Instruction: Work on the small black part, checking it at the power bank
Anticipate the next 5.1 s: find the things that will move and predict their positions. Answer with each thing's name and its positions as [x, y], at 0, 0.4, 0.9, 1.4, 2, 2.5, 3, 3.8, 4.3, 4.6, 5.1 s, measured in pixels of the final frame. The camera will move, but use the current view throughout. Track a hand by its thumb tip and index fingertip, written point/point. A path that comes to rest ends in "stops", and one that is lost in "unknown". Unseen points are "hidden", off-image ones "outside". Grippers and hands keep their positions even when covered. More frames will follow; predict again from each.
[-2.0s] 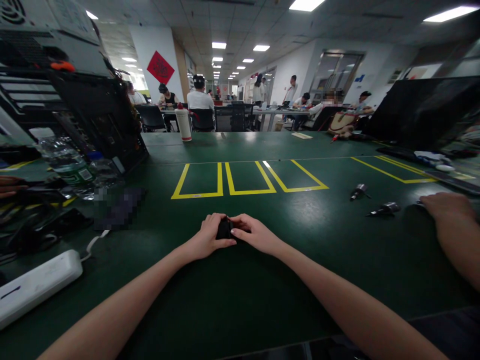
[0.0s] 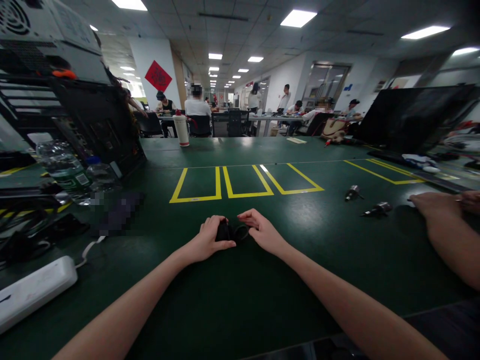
small black round part: [223, 231] [224, 232] [189, 265] [72, 329] [124, 280] [152, 253] [226, 221] [223, 227] stops
left hand: [234, 243]/[229, 222] [235, 245]/[229, 223] [191, 282]/[201, 248] [98, 325]/[98, 302] unknown
right hand: [250, 230]/[239, 219] [248, 248]/[243, 225] [195, 281]/[193, 240] [234, 210]/[230, 202] [243, 213]/[238, 209] [236, 216]/[230, 212] [227, 215]/[226, 210] [229, 226]/[228, 221] [229, 223]/[228, 218] [230, 230]/[228, 220] [229, 223]/[227, 216]

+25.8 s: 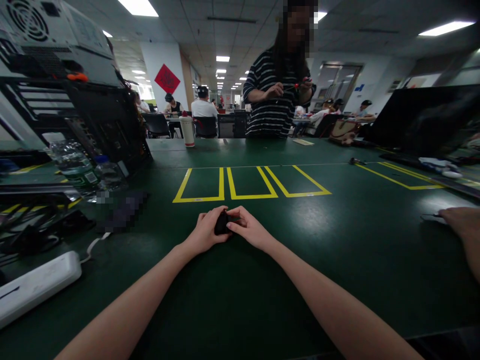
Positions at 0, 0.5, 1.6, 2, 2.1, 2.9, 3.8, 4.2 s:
left hand: [229, 234]/[230, 209] [229, 233]/[229, 211] [229, 234]/[229, 213] [224, 240]/[225, 217] stops
right hand: [229, 225]/[227, 215] [230, 226]/[228, 215] [228, 226]/[227, 216] [224, 235]/[223, 222] [224, 232]/[223, 222] stops

